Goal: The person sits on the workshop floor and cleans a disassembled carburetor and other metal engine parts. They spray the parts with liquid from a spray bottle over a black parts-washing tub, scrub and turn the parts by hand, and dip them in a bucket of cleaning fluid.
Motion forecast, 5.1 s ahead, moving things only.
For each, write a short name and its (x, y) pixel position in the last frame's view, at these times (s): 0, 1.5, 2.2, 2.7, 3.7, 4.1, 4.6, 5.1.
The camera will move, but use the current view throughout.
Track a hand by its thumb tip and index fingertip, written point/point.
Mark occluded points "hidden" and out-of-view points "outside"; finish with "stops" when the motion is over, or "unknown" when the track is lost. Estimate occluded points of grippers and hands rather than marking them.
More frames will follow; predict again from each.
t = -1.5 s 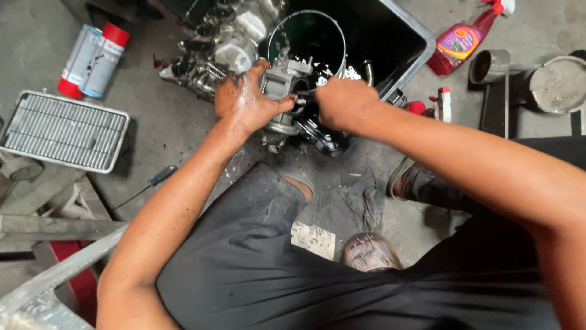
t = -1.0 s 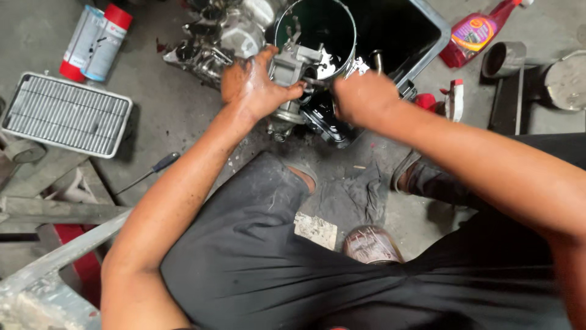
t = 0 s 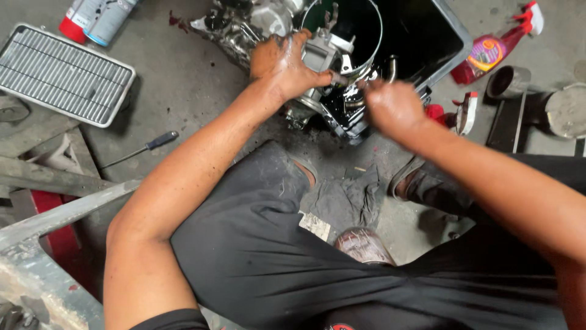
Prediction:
metal carburetor body: (318, 66) (311, 78) (308, 82) (313, 71) (323, 67) (321, 64) (319, 68) (331, 77)
pink toothbrush: (355, 82) (405, 40) (385, 53) (372, 61) (356, 74) (351, 90) (345, 92) (354, 88)
left hand: (332, 77)/(305, 30) (324, 89)/(299, 52) (323, 98)/(295, 59) (323, 85)/(299, 49) (337, 79)/(311, 30) (332, 79)/(311, 40) (330, 83)/(311, 42) (337, 100)/(320, 39)
right hand: (374, 105)/(366, 83) (416, 52)/(411, 45) (348, 58)/(344, 55) (386, 72)/(371, 48) (380, 108)/(354, 78) (375, 110)/(350, 82) (369, 112)/(344, 81) (376, 120)/(350, 88)

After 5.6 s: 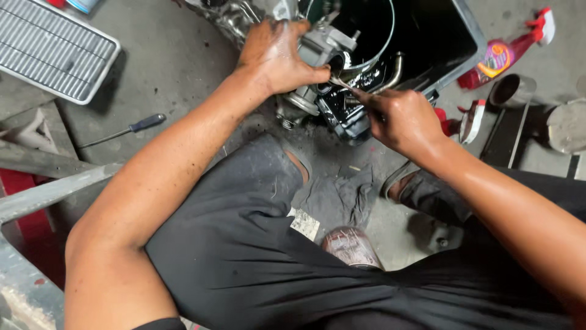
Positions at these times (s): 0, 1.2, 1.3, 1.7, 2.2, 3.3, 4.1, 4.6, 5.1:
metal carburetor body: (317, 60) (329, 47) (330, 47) (331, 47) (334, 45) hidden (336, 49) (335, 48) (330, 56)
pink toothbrush: (350, 88) (351, 63) (345, 80) (352, 78) (355, 71) (355, 71) (352, 75) (362, 81) (359, 77)
left hand: (330, 79)/(311, 31) (336, 68)/(309, 33) stops
right hand: (373, 110)/(356, 87) (377, 103)/(351, 71) (374, 101)/(349, 73) (378, 108)/(352, 75) (377, 104)/(353, 76) (382, 106)/(353, 72) (382, 109)/(356, 75) (386, 114)/(358, 79) (388, 110)/(371, 87)

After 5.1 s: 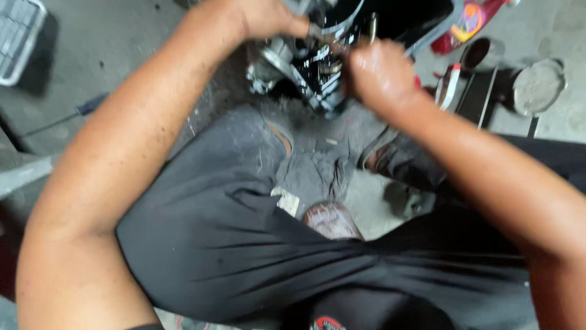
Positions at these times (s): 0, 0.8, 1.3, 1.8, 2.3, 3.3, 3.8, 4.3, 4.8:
metal carburetor body: (295, 15) (282, 27) (287, 30) (287, 15) (287, 9) (293, 6) (294, 11) (299, 15) (298, 16)
pink toothbrush: (328, 39) hidden hidden (327, 42) (312, 39) (318, 29) (318, 42) (324, 39) (318, 36)
left hand: (308, 32)/(293, 19) (295, 46)/outside (297, 57)/outside (296, 30)/outside (289, 35)/outside (300, 28)/outside (301, 31)/outside (309, 31)/(282, 16) (308, 34)/(280, 16)
right hand: (360, 76)/(341, 50) (345, 17)/(347, 4) (335, 8)/outside (362, 71)/(344, 45) (339, 73)/(324, 50) (348, 73)/(325, 34) (350, 76)/(327, 44) (350, 80)/(331, 46) (346, 74)/(330, 44)

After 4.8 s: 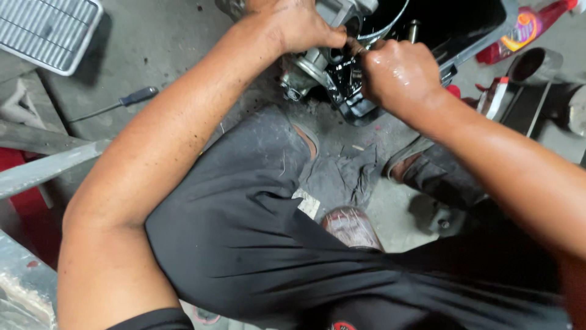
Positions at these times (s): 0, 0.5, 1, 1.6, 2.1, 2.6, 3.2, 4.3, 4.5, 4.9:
metal carburetor body: (335, 22) (312, 62) (311, 61) (336, 22) (332, 17) (335, 17) stops
pink toothbrush: (354, 44) (358, 53) (369, 47) (368, 55) (367, 49) (377, 46) (373, 56) (381, 51) (376, 55) (368, 57)
left hand: (343, 40)/(316, 22) (347, 41)/(335, 34) (345, 39)/(328, 28) (347, 43)/(317, 12) (345, 38)/(318, 2) (345, 37)/(308, 17) (344, 37)/(317, 8) (345, 39)/(317, 7) (346, 38)/(321, 4) (346, 43)/(323, 2)
right hand: (381, 83)/(366, 52) (393, 96)/(371, 54) (388, 90)/(374, 57) (386, 91)/(372, 65) (384, 91)/(369, 53) (390, 95)/(372, 53) (385, 87)/(369, 57) (392, 86)/(378, 61) (388, 82)/(373, 62) (382, 78)/(367, 58)

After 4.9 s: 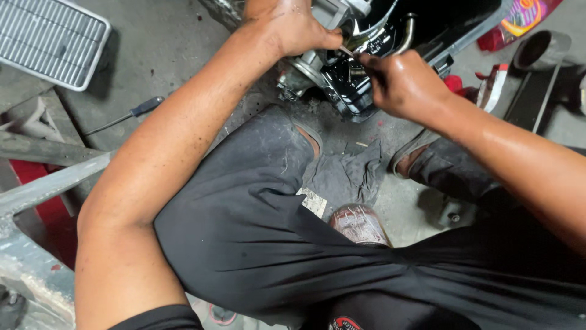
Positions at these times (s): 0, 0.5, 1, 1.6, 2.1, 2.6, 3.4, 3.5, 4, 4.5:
pink toothbrush: (352, 53) (363, 43) (365, 38) (386, 37) (394, 45) (400, 55) stops
red spray bottle with white trigger head: (476, 89) (476, 89) (476, 89) (476, 89) (476, 89) (476, 89) (495, 126) (443, 138) (383, 128) (380, 131)
left hand: (340, 42)/(315, 4) (340, 36)/(313, 2) (342, 37)/(317, 5) (341, 33)/outside (334, 34)/outside (327, 35)/outside (335, 31)/outside (332, 35)/outside (338, 42)/(322, 2) (334, 35)/(312, 9)
right hand: (377, 73)/(361, 55) (403, 80)/(373, 41) (382, 82)/(359, 47) (404, 68)/(402, 40) (406, 76)/(419, 49) (466, 111)/(530, 78) (468, 101)/(466, 91) (409, 103)/(409, 93) (343, 89)/(361, 83) (334, 98)/(354, 93)

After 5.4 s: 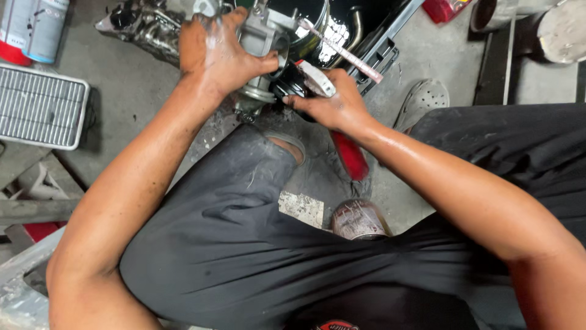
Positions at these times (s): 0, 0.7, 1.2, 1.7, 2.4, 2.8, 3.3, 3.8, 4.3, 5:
metal carburetor body: (263, 50) (262, 49) (260, 51) (261, 48) (253, 67) (252, 59) (250, 46) (255, 56) (262, 68) (255, 56)
red spray bottle with white trigger head: (337, 128) (341, 125) (340, 122) (339, 130) (340, 135) (346, 124) (345, 124) (344, 107) (352, 105) (458, 74)
left hand: (276, 58)/(246, 21) (279, 61)/(245, 11) (273, 61)/(240, 13) (272, 60)/(240, 15) (262, 86)/(247, 38) (256, 76)/(237, 21) (249, 49)/(223, 9) (250, 33)/(218, 38) (253, 38)/(253, 42) (251, 44)/(228, 20)
right hand: (289, 103)/(305, 94) (292, 103)/(305, 92) (290, 102)/(306, 96) (294, 108)/(308, 100) (289, 116)/(307, 108) (292, 106)/(303, 96) (290, 104)/(304, 97) (295, 101)/(304, 80) (298, 103)/(307, 84) (410, 70)/(405, 42)

